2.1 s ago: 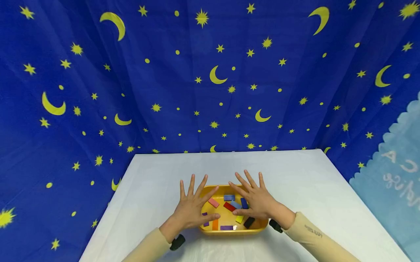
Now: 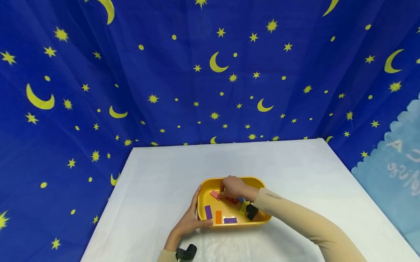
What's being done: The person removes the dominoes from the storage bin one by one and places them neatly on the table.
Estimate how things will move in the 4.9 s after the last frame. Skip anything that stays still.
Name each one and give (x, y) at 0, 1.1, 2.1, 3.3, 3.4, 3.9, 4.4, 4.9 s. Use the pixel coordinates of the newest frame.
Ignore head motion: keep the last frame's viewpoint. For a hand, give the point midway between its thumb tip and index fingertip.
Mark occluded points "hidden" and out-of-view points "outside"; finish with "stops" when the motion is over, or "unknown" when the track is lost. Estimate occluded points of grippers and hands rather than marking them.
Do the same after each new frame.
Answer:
pink domino: (215, 195) (214, 196) (215, 197) (272, 180) (273, 184) (275, 189) stops
right hand: (218, 196) (217, 201) (217, 199) (274, 179) (275, 184) (279, 191) (278, 187) (249, 179)

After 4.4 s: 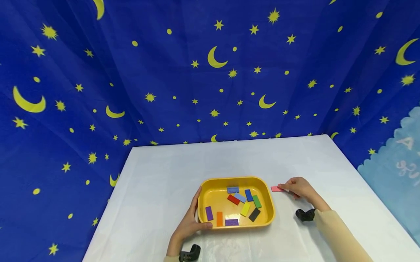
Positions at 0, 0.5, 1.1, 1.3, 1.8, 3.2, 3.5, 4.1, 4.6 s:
light blue domino: (240, 197) (240, 197) (240, 197) (240, 197) (237, 200) (244, 178) (270, 164) (292, 184) (292, 185)
right hand: (280, 187) (251, 180) (238, 201) (239, 202) (240, 203) (249, 180) (272, 168) (294, 183) (297, 186)

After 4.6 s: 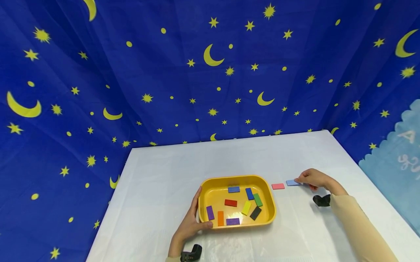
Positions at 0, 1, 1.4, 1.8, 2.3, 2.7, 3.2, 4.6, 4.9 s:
right hand: (297, 183) (295, 180) (266, 174) (238, 190) (234, 202) (234, 203) (233, 205) (233, 209) (232, 210)

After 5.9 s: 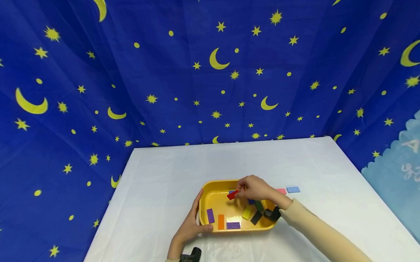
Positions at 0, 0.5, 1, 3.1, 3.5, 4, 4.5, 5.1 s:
red domino: (233, 194) (251, 182) (282, 171) (311, 191) stops
right hand: (236, 197) (254, 185) (285, 172) (314, 186) (280, 173) (242, 187) (238, 197) (236, 200)

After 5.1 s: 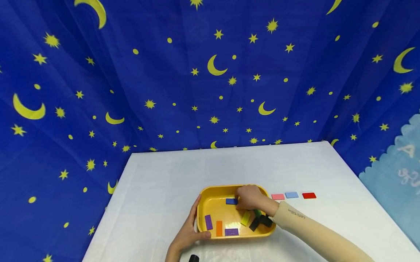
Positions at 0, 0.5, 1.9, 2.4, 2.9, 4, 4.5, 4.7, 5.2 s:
blue domino: (232, 202) (231, 203) (229, 204) (238, 193) (289, 175) (324, 193) stops
right hand: (235, 205) (233, 206) (232, 207) (242, 193) (291, 176) (331, 195) (331, 196) unknown

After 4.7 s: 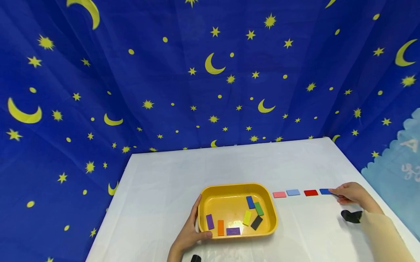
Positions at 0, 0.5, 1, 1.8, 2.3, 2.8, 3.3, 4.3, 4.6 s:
orange domino: (220, 228) (220, 228) (220, 228) (221, 230) (223, 218) (224, 215) (223, 215) (223, 207) (235, 192)

